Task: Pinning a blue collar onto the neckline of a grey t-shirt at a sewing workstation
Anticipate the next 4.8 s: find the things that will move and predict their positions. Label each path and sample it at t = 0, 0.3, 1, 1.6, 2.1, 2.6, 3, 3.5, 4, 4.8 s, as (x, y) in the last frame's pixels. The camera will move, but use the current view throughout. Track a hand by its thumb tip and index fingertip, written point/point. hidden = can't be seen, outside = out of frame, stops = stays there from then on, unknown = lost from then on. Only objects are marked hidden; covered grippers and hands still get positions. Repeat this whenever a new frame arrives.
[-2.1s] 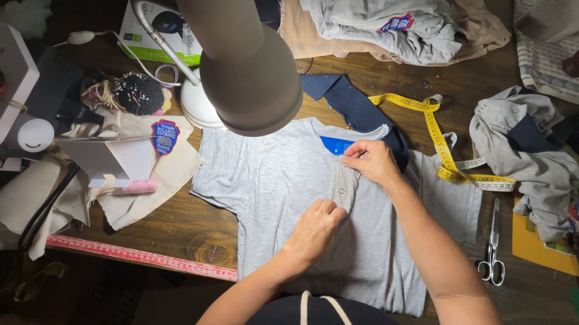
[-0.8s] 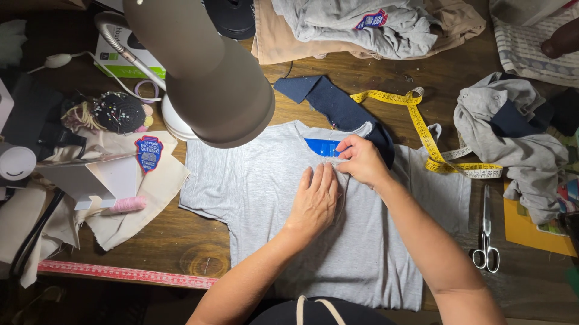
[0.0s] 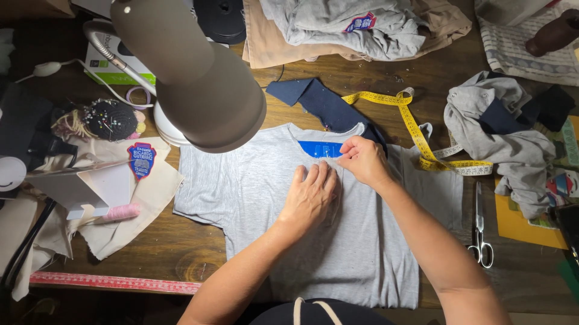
grey button placket strip: (337, 194) (335, 195) (336, 196) (328, 195) (322, 195) stops
crumpled grey polo with navy collar: (499, 135) (499, 135) (499, 135) (499, 135) (513, 140) (521, 155) (524, 152) (509, 147) (492, 145) (492, 145)
left hand: (331, 197)/(332, 171) (331, 197)/(332, 171) (332, 197)/(336, 168) (329, 197)/(335, 167) (444, 203)/(458, 169) (556, 139)/(549, 133) (533, 128)/(535, 134) (489, 130)/(494, 120) (338, 185)/(337, 171) (344, 164)/(347, 151)
right hand: (342, 160)/(342, 152) (343, 158)/(341, 150) (359, 161)/(357, 161) (448, 165)/(442, 152) (522, 125)/(520, 119) (552, 155)/(567, 123) (550, 127)/(548, 119) (532, 120)/(529, 114) (372, 177)/(365, 161) (360, 156)/(356, 153)

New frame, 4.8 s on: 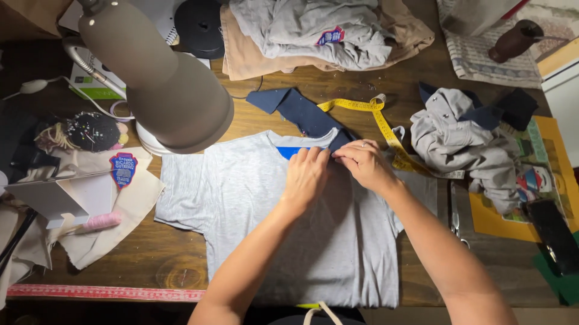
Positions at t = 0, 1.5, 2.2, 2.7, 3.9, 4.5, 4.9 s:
navy blue collar: (309, 116) (306, 116) (309, 112) (306, 115) (300, 125) (303, 123) (302, 128)
left hand: (325, 166)/(327, 153) (307, 166)/(310, 173) (293, 132)/(299, 127) (299, 130)/(295, 128) (299, 145)/(296, 141) (287, 129)/(286, 131) (289, 143)/(291, 138)
right hand: (339, 157)/(335, 155) (330, 130)/(338, 132) (313, 144)/(311, 128) (313, 139)/(311, 133) (307, 143)/(309, 137) (312, 140)/(312, 138) (311, 140)/(311, 137)

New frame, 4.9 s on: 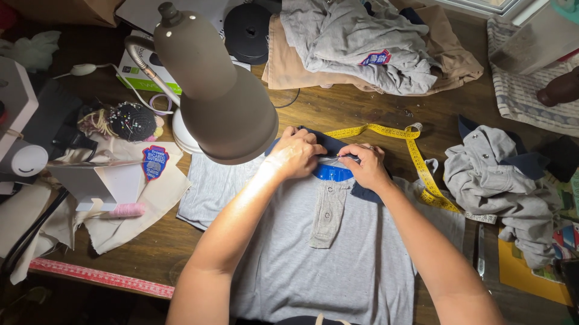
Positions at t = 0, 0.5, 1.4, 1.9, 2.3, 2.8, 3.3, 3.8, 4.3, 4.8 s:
left hand: (317, 158)/(320, 153) (335, 158)/(334, 155) (327, 160)/(329, 158) (324, 153)/(325, 156) (324, 153)/(324, 155) (328, 163)/(329, 154) (331, 159)/(330, 157) stops

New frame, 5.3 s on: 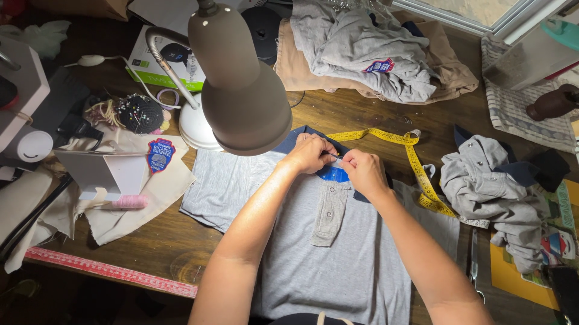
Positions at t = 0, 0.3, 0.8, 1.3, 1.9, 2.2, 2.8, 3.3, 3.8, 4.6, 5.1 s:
right hand: (344, 162)/(345, 161) (345, 160)/(348, 161) (343, 158)/(348, 154) (341, 155)/(349, 152) (340, 154)/(347, 152) (334, 156)/(341, 158) (340, 156)/(346, 158) (337, 157)/(344, 159) (338, 153)/(341, 153) (334, 146)/(335, 146) (332, 145)/(333, 145)

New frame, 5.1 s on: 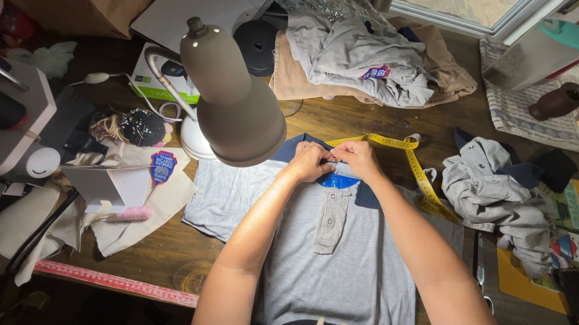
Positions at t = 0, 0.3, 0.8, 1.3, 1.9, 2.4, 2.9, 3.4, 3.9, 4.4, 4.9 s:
grey t-shirt: (329, 248) (330, 248) (331, 248) (331, 247) (334, 246) (334, 244) (333, 244) (329, 237) (339, 256) (328, 253) (329, 256)
navy blue collar: (327, 147) (326, 146) (329, 147) (333, 149) (330, 147) (326, 147) (348, 157) (357, 168) (363, 168) (350, 158) (358, 162)
left hand: (334, 168)/(333, 165) (332, 168)/(331, 162) (333, 166)/(332, 162) (336, 164)/(334, 163) (338, 167)/(336, 165) (340, 166)/(339, 164) (344, 164)/(338, 166) (252, 215)/(258, 201) (200, 194)/(201, 182) (346, 172)/(344, 167) (345, 170)/(342, 166)
right hand: (332, 151)/(333, 151) (333, 150)/(333, 153) (339, 156)/(338, 157) (340, 168)/(339, 152) (338, 158)/(337, 156) (344, 160)/(338, 155) (308, 171)/(305, 169) (134, 123)/(140, 122) (145, 122)/(138, 115) (357, 167)/(367, 155) (385, 180)/(382, 168)

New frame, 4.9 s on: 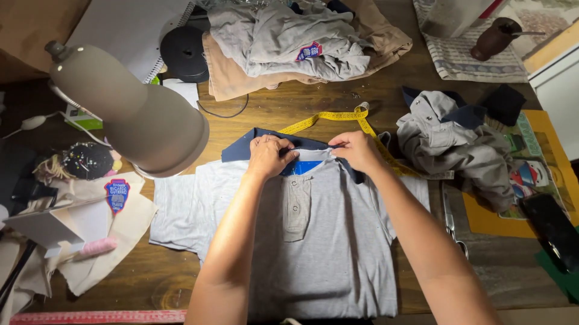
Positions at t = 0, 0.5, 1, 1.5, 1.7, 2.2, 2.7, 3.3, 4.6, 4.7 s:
navy blue collar: (306, 143) (300, 142) (302, 143) (303, 142) (303, 142) (302, 141) (308, 142) (305, 142) (286, 138) (286, 138)
left hand: (295, 153)/(292, 150) (297, 152)/(294, 149) (297, 149)/(294, 150) (297, 149)/(294, 150) (297, 149)/(295, 150) (298, 152)/(296, 148) (310, 157)/(307, 149) (307, 152)/(304, 149) (319, 153)/(318, 144) (319, 153)/(318, 144)
right hand: (335, 153)/(331, 143) (319, 149)/(314, 143) (328, 143)/(323, 143) (330, 146)/(321, 149) (321, 154)/(325, 153) (324, 150)/(326, 148) (326, 151)/(328, 149) (324, 149)/(323, 142) stops

